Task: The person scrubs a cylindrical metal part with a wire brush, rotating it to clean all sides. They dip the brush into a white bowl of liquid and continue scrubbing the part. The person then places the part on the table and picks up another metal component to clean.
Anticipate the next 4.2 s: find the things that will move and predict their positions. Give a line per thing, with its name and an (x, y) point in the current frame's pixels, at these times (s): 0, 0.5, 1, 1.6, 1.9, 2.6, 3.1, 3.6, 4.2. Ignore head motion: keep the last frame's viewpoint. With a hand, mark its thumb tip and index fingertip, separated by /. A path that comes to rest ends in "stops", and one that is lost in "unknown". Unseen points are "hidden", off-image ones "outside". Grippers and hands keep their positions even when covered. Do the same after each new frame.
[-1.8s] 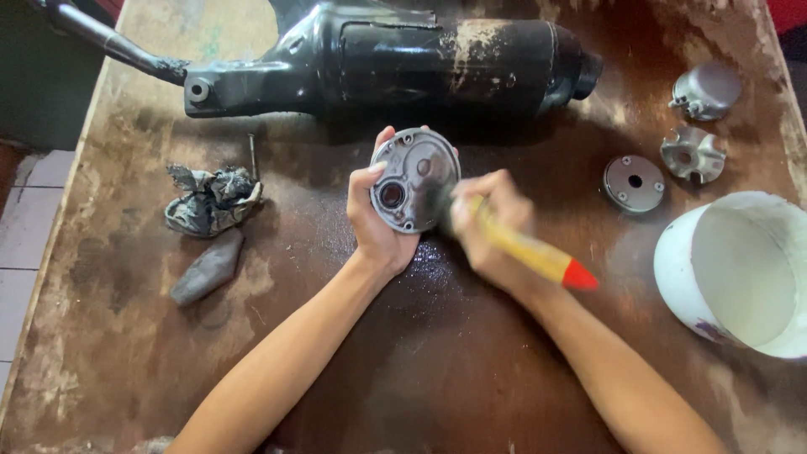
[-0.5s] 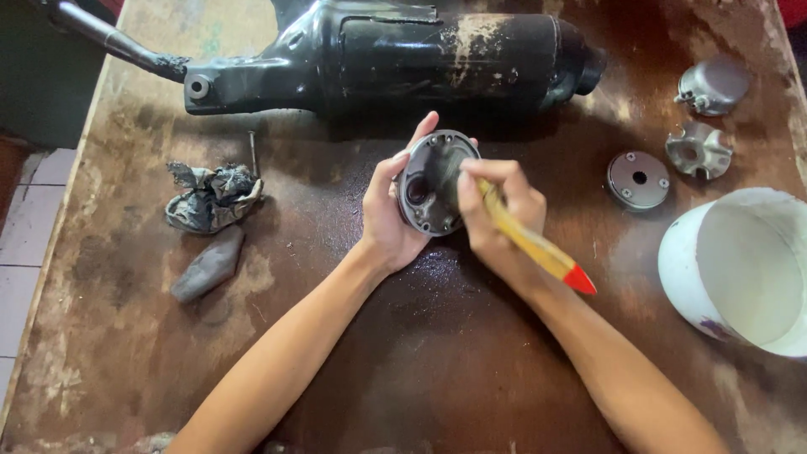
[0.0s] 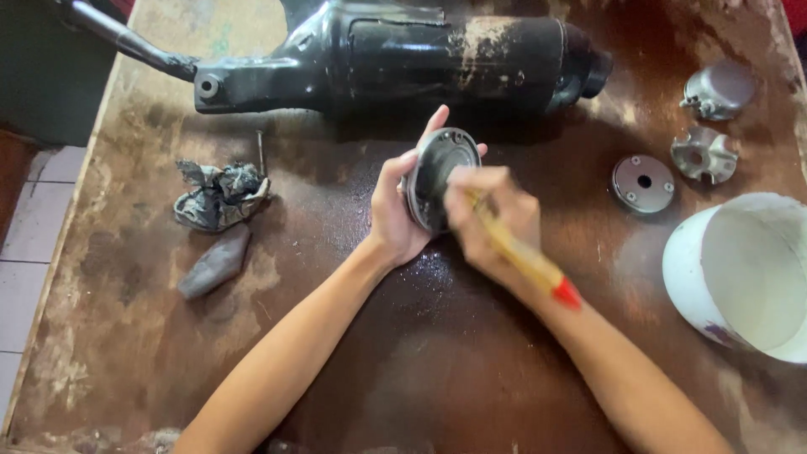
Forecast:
yellow brush with red tip: (507, 240) (514, 223) (533, 224) (510, 245) (512, 245) (507, 263) (497, 268) (504, 249) (497, 261)
round metal gear cover: (443, 179) (424, 174) (444, 168) (447, 183) (443, 183) (449, 192) (420, 176) (416, 172) (439, 184)
left hand: (411, 153)/(448, 108) (400, 137)/(435, 101) (398, 142)/(426, 142) (397, 141)/(455, 122) (403, 143)/(454, 122) (419, 160)/(458, 128) (376, 147)/(418, 109) (368, 146)/(410, 110) (402, 149)/(447, 121)
right hand: (452, 200)/(458, 183) (458, 194)/(466, 183) (495, 182)/(505, 170) (454, 211)/(455, 200) (454, 209)/(460, 195) (465, 199)/(469, 188) (454, 210)/(456, 204) (460, 205)/(464, 197) (441, 221)/(457, 213)

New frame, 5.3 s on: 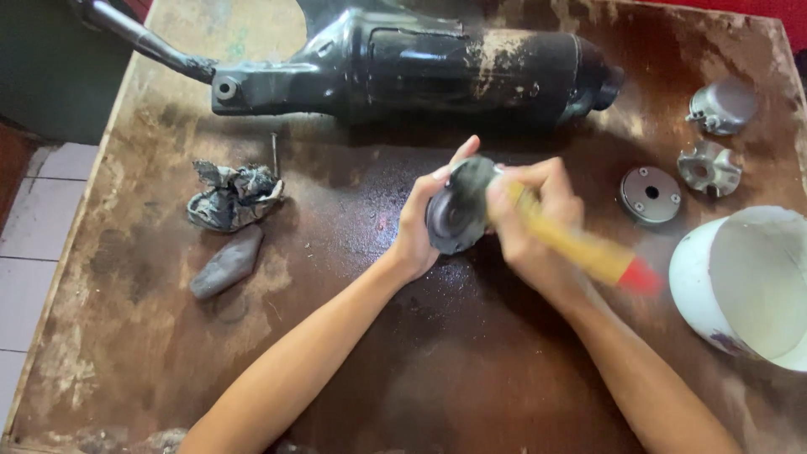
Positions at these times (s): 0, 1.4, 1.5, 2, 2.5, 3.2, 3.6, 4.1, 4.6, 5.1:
yellow brush with red tip: (551, 232) (539, 221) (525, 240) (534, 229) (529, 237) (509, 258) (520, 244) (508, 261) (508, 259) outside
round metal gear cover: (460, 204) (428, 184) (428, 186) (434, 185) (432, 188) (435, 186) (440, 188) (447, 191) (445, 190) (450, 195)
left hand: (440, 172)/(476, 140) (384, 157)/(422, 123) (389, 158)/(424, 124) (392, 157)/(430, 123) (389, 162)/(429, 128) (395, 156)/(432, 124) (404, 155)/(443, 126) (415, 162)/(450, 131) (408, 156)/(448, 132) (424, 158)/(461, 135)
right hand: (503, 183)/(517, 179) (480, 194)/(486, 193) (477, 201)/(480, 199) (481, 195)/(488, 193) (471, 206)/(475, 197) (462, 216)/(468, 215) (464, 208)/(471, 198) (456, 217)/(466, 208) (456, 216)/(462, 204) (767, 212)/(766, 221)

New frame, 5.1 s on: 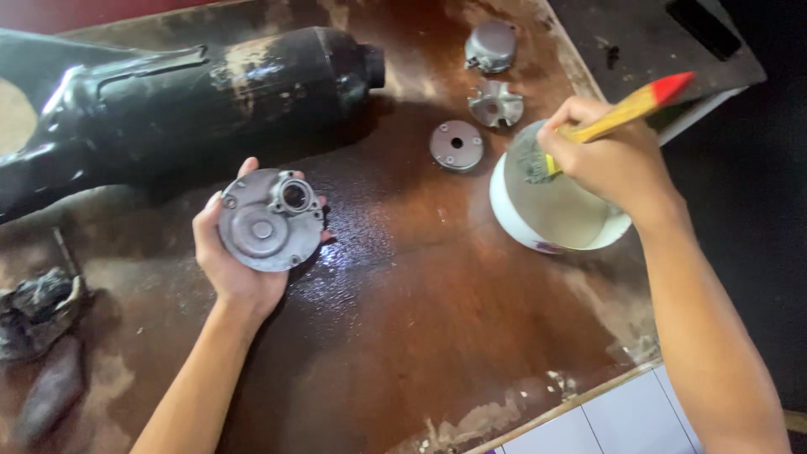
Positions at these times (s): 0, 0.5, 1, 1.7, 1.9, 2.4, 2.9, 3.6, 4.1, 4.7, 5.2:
yellow brush with red tip: (603, 126) (581, 109) (340, 224) (337, 244) (337, 245) (339, 240) (340, 242) (330, 225) (341, 246) (372, 214) (362, 211)
round metal gear cover: (271, 219) (267, 215) (243, 214) (240, 210) (242, 208) (232, 211) (241, 211) (265, 213) (278, 214) (275, 215) (268, 203)
left hand: (215, 196)/(260, 155) (204, 191)/(250, 148) (177, 208)/(212, 157) (174, 202)/(209, 153) (173, 202)/(209, 153) (165, 207)/(196, 155) (170, 205)/(205, 152) (216, 193)/(250, 146) (236, 203)/(268, 151) (253, 214)/(270, 159) (252, 221)/(258, 164)
right hand: (543, 134)/(549, 141) (512, 86)/(506, 95) (265, 239)/(267, 237) (275, 235)/(273, 227) (279, 205)/(284, 204) (285, 198)/(285, 193) (284, 199)/(282, 198) (263, 222)/(263, 220) (276, 243)/(269, 234) (321, 171)/(321, 169) (308, 182)/(312, 175)

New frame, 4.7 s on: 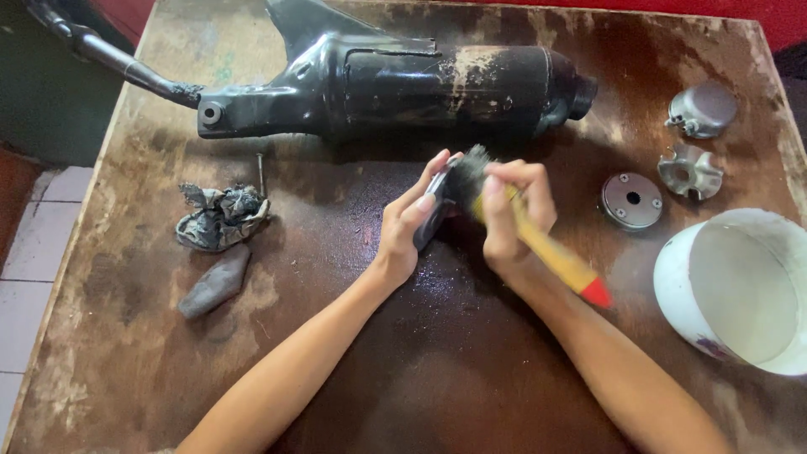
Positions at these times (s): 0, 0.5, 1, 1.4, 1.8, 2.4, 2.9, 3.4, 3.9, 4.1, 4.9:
yellow brush with red tip: (530, 233) (525, 228) (507, 236) (469, 284) (509, 226) (507, 229) (499, 225) (488, 243) (495, 247) (485, 276) (494, 263)
round metal gear cover: (438, 204) (438, 192) (425, 196) (404, 193) (401, 190) (393, 187) (400, 187) (424, 198) (427, 201) (436, 204) (426, 202)
left hand: (427, 198)/(446, 153) (426, 204)/(437, 154) (400, 187)/(420, 136) (356, 172)/(389, 138) (355, 169)/(390, 135) (348, 169)/(380, 134) (354, 170)/(387, 127) (386, 173)/(418, 135) (396, 181)/(426, 136) (405, 185)/(438, 139) (391, 186)/(422, 138)
right hand: (496, 179)/(496, 177) (484, 185)/(490, 180) (455, 205)/(461, 198) (423, 235)/(422, 227) (451, 205)/(446, 199) (464, 186)/(461, 181) (448, 195)/(445, 190) (441, 202)/(443, 193) (435, 223)/(435, 213) (426, 246)/(425, 236) (438, 233)/(435, 226)

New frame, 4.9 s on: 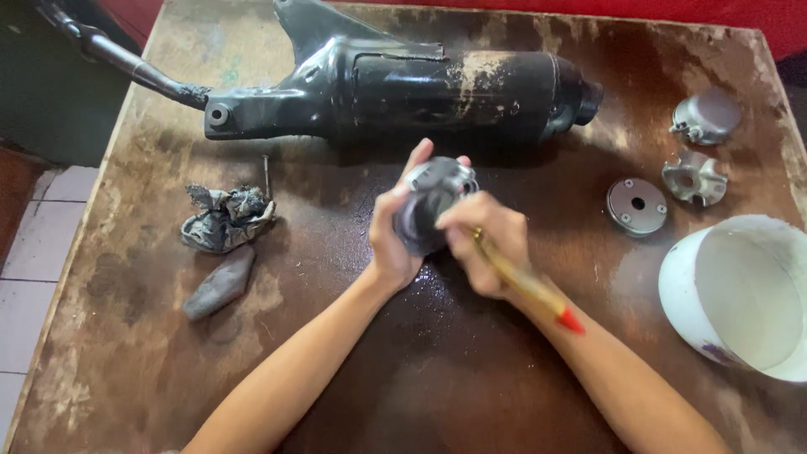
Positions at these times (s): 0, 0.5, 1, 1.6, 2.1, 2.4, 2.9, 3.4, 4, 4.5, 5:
yellow brush with red tip: (502, 265) (492, 257) (484, 267) (503, 241) (571, 179) (686, 121) (674, 83) (666, 111) (664, 101) (583, 109) (805, 199)
round metal gear cover: (434, 204) (401, 190) (409, 192) (408, 192) (464, 203) (597, 170) (615, 136) (598, 133) (591, 127) (634, 132) (634, 132)
cylindrical metal cap: (706, 116) (706, 116) (706, 116) (706, 116) (706, 116) (706, 116) (676, 122) (657, 126) (653, 117) (559, 124) (471, 197)
left hand: (400, 188)/(430, 140) (353, 169)/(386, 131) (365, 167)/(400, 132) (367, 168)/(404, 130) (432, 172)/(454, 143) (580, 122)/(578, 110) (604, 95)/(592, 109) (583, 141)/(571, 84) (624, 139)/(616, 94) (552, 114)/(555, 102) (439, 178)/(479, 185)
right hand: (446, 235)/(443, 228) (437, 233)/(432, 226) (437, 237)/(434, 232) (447, 224)/(438, 223) (524, 176)/(514, 195) (642, 152)/(628, 154) (647, 106)/(662, 134) (642, 133)/(690, 91) (641, 131)/(677, 93) (575, 113)/(583, 105) (723, 171)/(717, 203)

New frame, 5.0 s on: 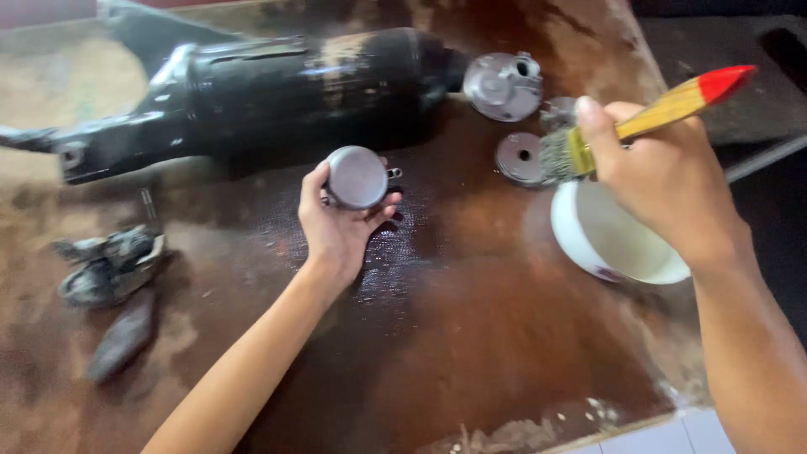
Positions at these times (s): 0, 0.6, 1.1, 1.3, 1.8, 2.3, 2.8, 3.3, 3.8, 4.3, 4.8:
yellow brush with red tip: (643, 121) (687, 142) (399, 229) (421, 211) (435, 200) (436, 196) (435, 206) (433, 203) (430, 211) (428, 222) (427, 222)
cylindrical metal cap: (357, 178) (402, 182) (322, 195) (324, 195) (313, 192) (309, 186) (316, 187) (315, 191) (315, 193) (323, 192) (304, 196)
left hand: (322, 164)/(372, 162) (363, 156)/(394, 136) (296, 170)/(326, 143) (302, 173)/(333, 151) (287, 170)/(330, 153) (276, 164)/(325, 150) (298, 166)/(327, 140) (240, 170)/(331, 144) (274, 170)/(331, 139) (290, 182)/(324, 132) (256, 179)/(314, 136)
right hand: (573, 107)/(579, 138) (623, 137)/(614, 171) (333, 220)/(346, 191) (364, 181)/(375, 168) (380, 171)/(386, 159) (387, 165)/(392, 152) (378, 175)/(385, 163) (378, 170)/(382, 160) (371, 184)/(377, 175) (369, 195)/(381, 178) (360, 205)/(361, 188)

